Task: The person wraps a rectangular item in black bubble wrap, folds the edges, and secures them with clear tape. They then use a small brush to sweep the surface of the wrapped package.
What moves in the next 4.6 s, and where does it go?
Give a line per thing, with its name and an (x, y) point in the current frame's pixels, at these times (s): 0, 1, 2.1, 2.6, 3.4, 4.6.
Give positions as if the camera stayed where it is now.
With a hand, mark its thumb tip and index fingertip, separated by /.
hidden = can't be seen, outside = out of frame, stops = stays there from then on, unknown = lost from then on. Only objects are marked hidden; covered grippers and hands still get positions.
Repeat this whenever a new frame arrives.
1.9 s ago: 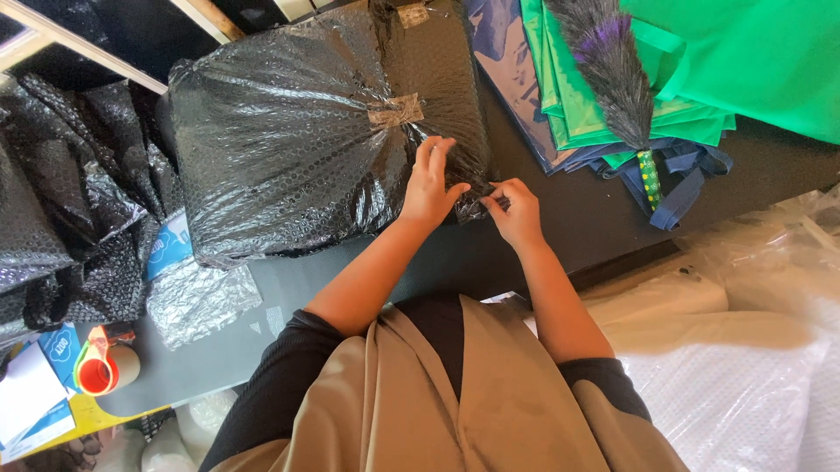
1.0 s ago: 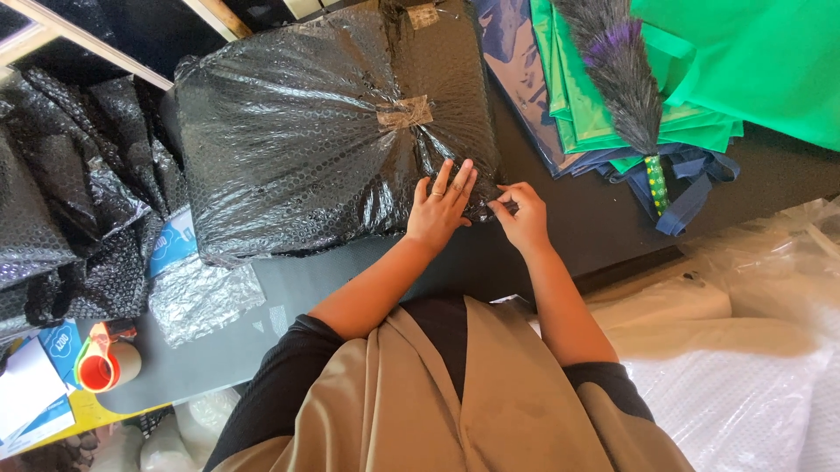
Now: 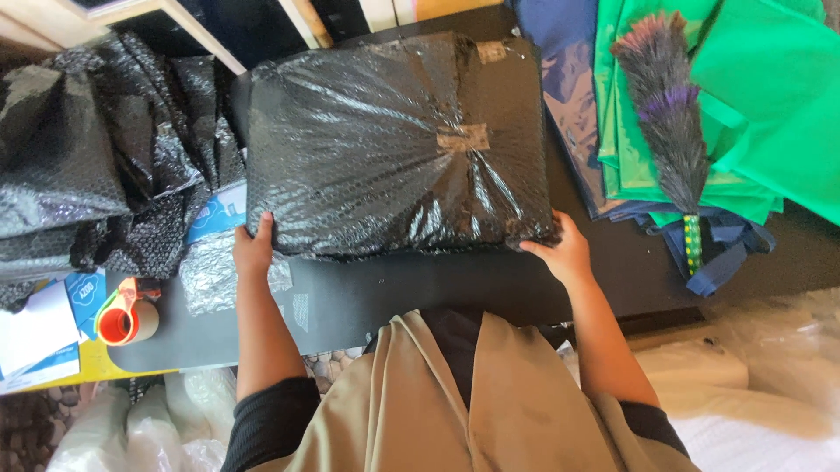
black bubble-wrapped package: (396, 148) (389, 189) stops
feather duster with green handle: (673, 142) (670, 76) (323, 281) (311, 237) (434, 148) (473, 148)
left hand: (269, 214)/(252, 227) (319, 256)/(285, 229) (303, 258)/(278, 246) (316, 260)/(278, 248) (314, 257)/(266, 238) (313, 257)/(267, 238)
right hand: (521, 248)/(549, 214) (663, 198)/(693, 179) (422, 245)/(409, 238) (430, 235)/(416, 223) (532, 213)/(527, 197) (555, 218)/(550, 203)

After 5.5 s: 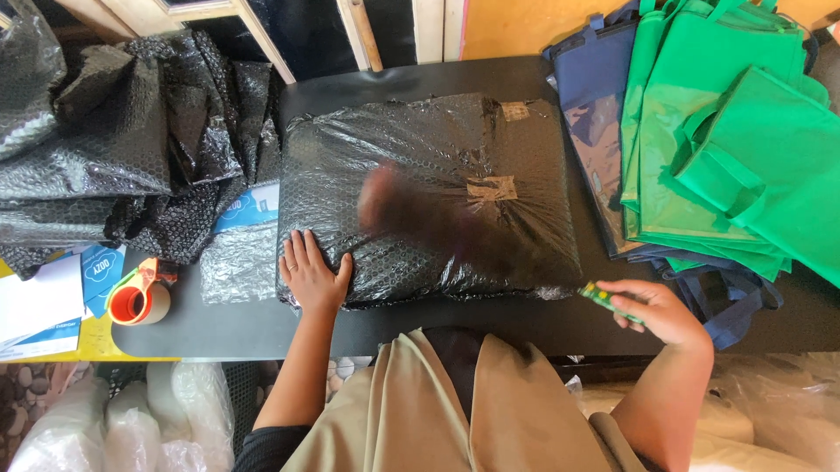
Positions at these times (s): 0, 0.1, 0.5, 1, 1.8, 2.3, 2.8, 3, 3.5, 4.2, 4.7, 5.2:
black bubble-wrapped package: (428, 202) (428, 202) (428, 202) (428, 202) (429, 234) (417, 202) stops
feather duster with green handle: (492, 245) (498, 262) (543, 183) (627, 171) (623, 163) (623, 163) (608, 149) (428, 106) (331, 148) (362, 131) (332, 193) (409, 241)
left hand: (347, 255)/(306, 232) (346, 256)/(307, 232) (346, 255)/(307, 232) (336, 253)/(308, 233) (125, 300)/(174, 251) (303, 253)/(269, 243) (300, 254)/(268, 244) (296, 255)/(266, 244) stops
right hand: (615, 299)/(600, 283) (609, 298)/(596, 285) (621, 272)/(614, 256) (641, 257)/(648, 245) (733, 270)/(694, 216) (566, 238)/(585, 227) (603, 247)/(612, 241) (524, 241)/(533, 226) (452, 206)/(449, 185) (469, 207)/(467, 189) (469, 220)/(463, 207) (541, 249)/(532, 236)

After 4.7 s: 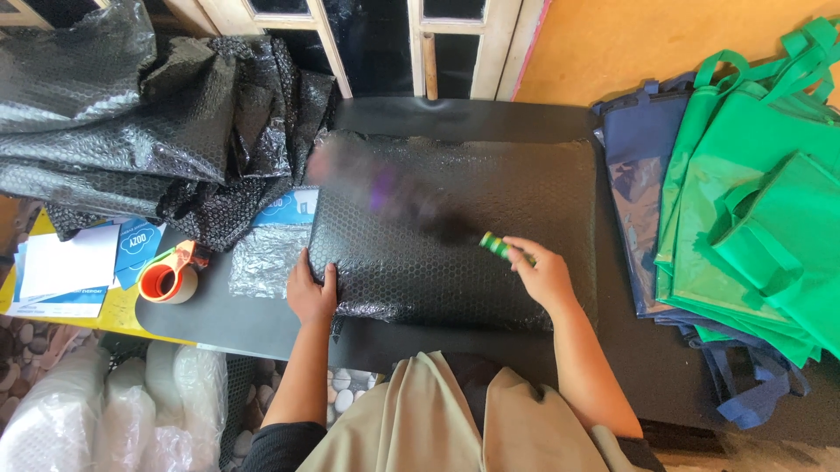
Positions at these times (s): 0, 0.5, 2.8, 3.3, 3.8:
feather duster with green handle: (417, 210) (475, 267) (531, 287) (531, 279) (714, 231)
right hand: (512, 254)/(507, 240) (577, 293)/(569, 279) (644, 346)/(628, 328) (646, 341)/(631, 321) (683, 303)/(703, 298)

